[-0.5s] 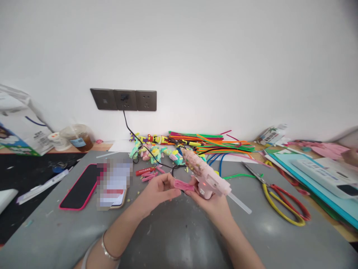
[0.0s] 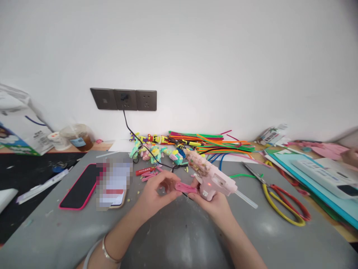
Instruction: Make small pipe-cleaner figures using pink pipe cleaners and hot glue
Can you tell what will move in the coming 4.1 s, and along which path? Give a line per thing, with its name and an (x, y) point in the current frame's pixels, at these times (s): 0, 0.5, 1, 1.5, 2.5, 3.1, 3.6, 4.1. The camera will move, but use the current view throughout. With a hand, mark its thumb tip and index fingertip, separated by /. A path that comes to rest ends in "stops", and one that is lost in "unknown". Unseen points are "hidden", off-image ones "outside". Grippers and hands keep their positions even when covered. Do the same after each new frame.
pink hot glue gun: (211, 178) (224, 172) (214, 192) (206, 190) (219, 187) (250, 181) (255, 195) hidden
folded pink pipe-cleaner piece: (186, 188) (182, 184) (175, 181) (174, 182) (175, 177) (174, 173) (168, 168) (156, 159)
left hand: (181, 192)/(180, 184) (178, 188)/(174, 186) (175, 184)/(172, 182) (174, 182)/(172, 181) (171, 179)/(168, 180) (169, 177)/(166, 176) (162, 172)/(159, 171) (153, 162)/(148, 162)
right hand: (186, 191)/(192, 191) (213, 183)/(200, 177) (215, 204)/(209, 214) (205, 202)/(202, 209) (214, 198)/(225, 220) (241, 190)/(234, 203) (250, 193)/(247, 203) unknown

